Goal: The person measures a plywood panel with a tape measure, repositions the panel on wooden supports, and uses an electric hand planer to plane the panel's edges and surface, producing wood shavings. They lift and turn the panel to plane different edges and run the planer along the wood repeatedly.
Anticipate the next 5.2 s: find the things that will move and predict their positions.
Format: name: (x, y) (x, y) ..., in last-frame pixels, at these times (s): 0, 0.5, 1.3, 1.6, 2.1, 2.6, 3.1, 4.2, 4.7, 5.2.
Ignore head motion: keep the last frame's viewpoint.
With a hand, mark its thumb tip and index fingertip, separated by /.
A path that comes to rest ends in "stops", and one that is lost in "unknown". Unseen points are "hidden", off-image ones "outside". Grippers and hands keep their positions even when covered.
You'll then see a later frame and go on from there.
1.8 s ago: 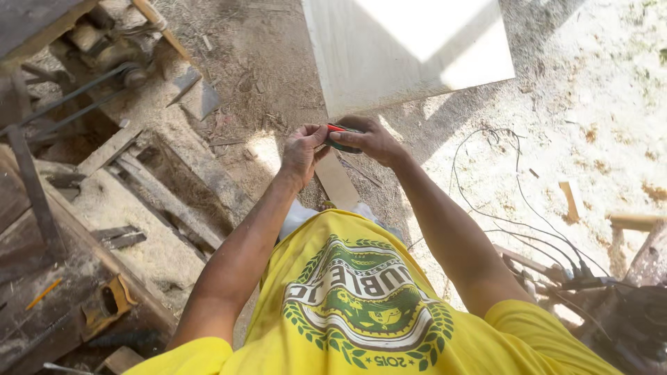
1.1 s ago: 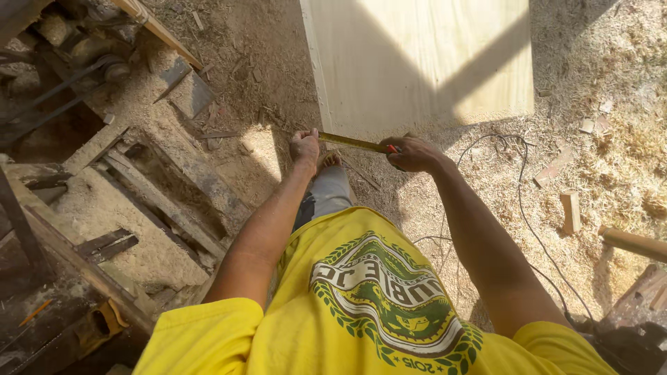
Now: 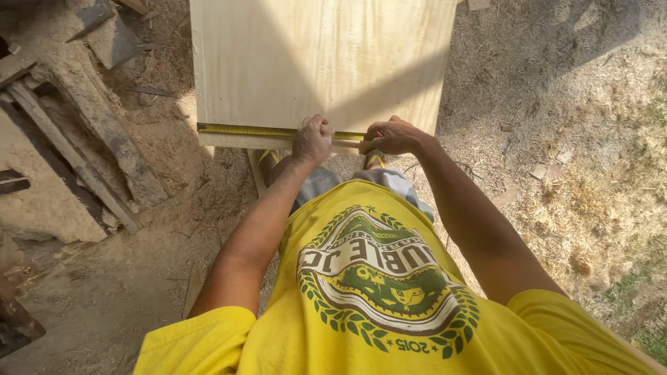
tape measure: (370, 139) (453, 143) (456, 143) (453, 144) (454, 142) (454, 142) (455, 144) (565, 127) (658, 103) outside
left hand: (336, 126)/(330, 117) (397, 147)/(389, 133) (399, 145)/(391, 133) (399, 145)/(391, 133) (400, 144)/(393, 132) (398, 149)/(391, 131) (398, 154)/(393, 131) (550, 103)/(528, 101) (661, 53)/(645, 64) outside
right hand: (366, 144)/(362, 139) (449, 150)/(438, 146) (450, 154)/(442, 141) (447, 147)/(446, 139) (444, 141)/(444, 137) (442, 140)/(442, 137) (446, 142)/(444, 139) (564, 116)/(556, 114) (663, 86)/(653, 89) outside

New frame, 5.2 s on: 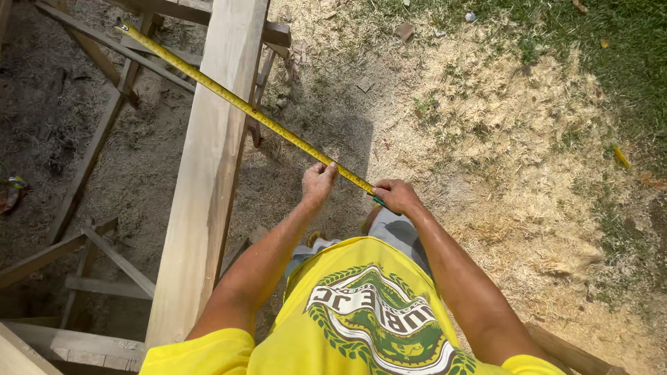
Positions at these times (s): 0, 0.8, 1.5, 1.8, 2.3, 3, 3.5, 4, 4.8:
tape measure: (378, 197) outside outside outside outside outside outside outside outside
left hand: (337, 160)/(337, 172) outside outside outside outside outside outside outside outside
right hand: (372, 190)/(372, 188) outside outside outside outside outside outside outside outside

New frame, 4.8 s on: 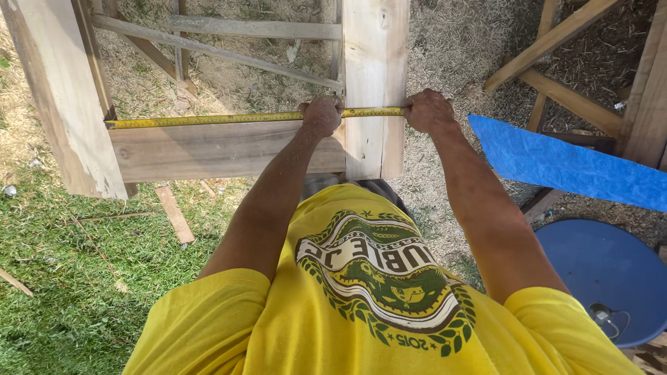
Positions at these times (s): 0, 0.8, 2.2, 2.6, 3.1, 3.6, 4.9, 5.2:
tape measure: (410, 110) (410, 113) (406, 106) (408, 124) (306, 164) (136, 254) outside outside
left hand: (343, 111)/(345, 110) (354, 112)/(342, 115) (335, 103)/(327, 103) (337, 111)/(331, 113) (264, 141)/(210, 128) (89, 255)/(106, 243) outside outside
right hand: (399, 109)/(401, 107) (398, 112)/(400, 109) (391, 103)/(395, 100) (394, 123)/(398, 119) (274, 161)/(270, 153) (103, 264)/(115, 250) outside outside

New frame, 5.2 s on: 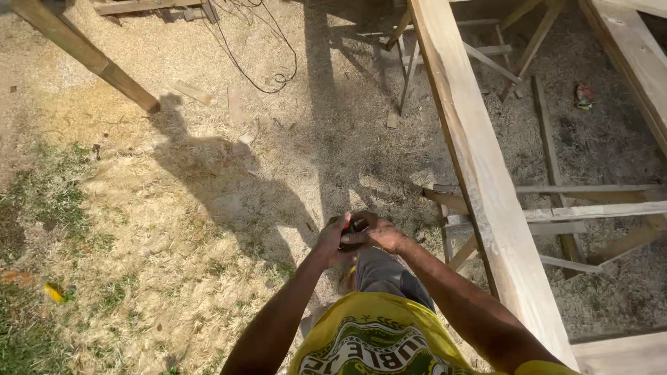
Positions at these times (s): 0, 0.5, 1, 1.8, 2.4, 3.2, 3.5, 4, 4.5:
tape measure: (351, 230) (312, 104) (305, 2) outside outside outside outside outside outside
left hand: (348, 207)/(355, 214) (309, 92)/(315, 99) outside/(311, 3) outside outside outside outside outside outside
right hand: (341, 238)/(347, 220) (303, 104)/(311, 104) (299, 5)/outside outside outside outside outside outside outside

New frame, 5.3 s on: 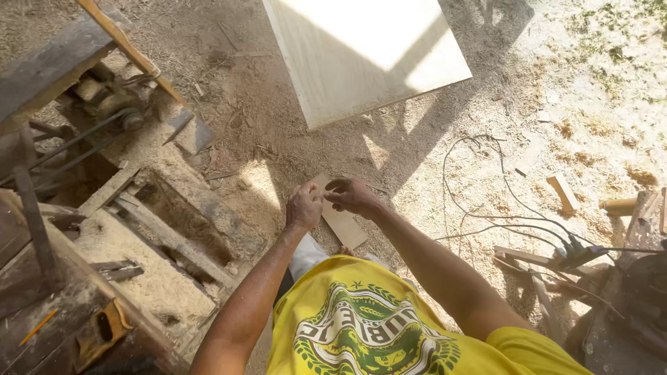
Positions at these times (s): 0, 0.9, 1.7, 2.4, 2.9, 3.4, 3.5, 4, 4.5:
large plywood panel: (363, 50) outside outside outside outside outside outside outside outside
left hand: (321, 192)/(315, 187) (323, 123)/(304, 131) (443, 124)/(417, 139) (485, 56)/(479, 72) (535, 10)/(527, 30) outside outside outside outside
right hand: (322, 195)/(324, 191) (362, 115)/(365, 127) (478, 90)/(484, 105) (548, 48)/(573, 50) outside outside outside outside outside

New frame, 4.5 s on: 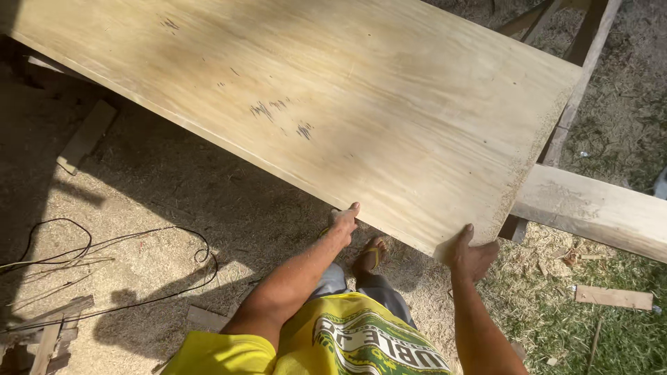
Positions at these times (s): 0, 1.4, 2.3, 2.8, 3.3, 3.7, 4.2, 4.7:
large plywood panel: (302, 94) (312, 131) outside outside outside hidden hidden hidden
left hand: (362, 196)/(351, 206) (343, 223)/(333, 228) (69, 213)/(76, 214) outside outside outside outside outside
right hand: (465, 219)/(493, 242) (442, 225)/(483, 217) (71, 196)/(56, 186) outside outside outside outside outside

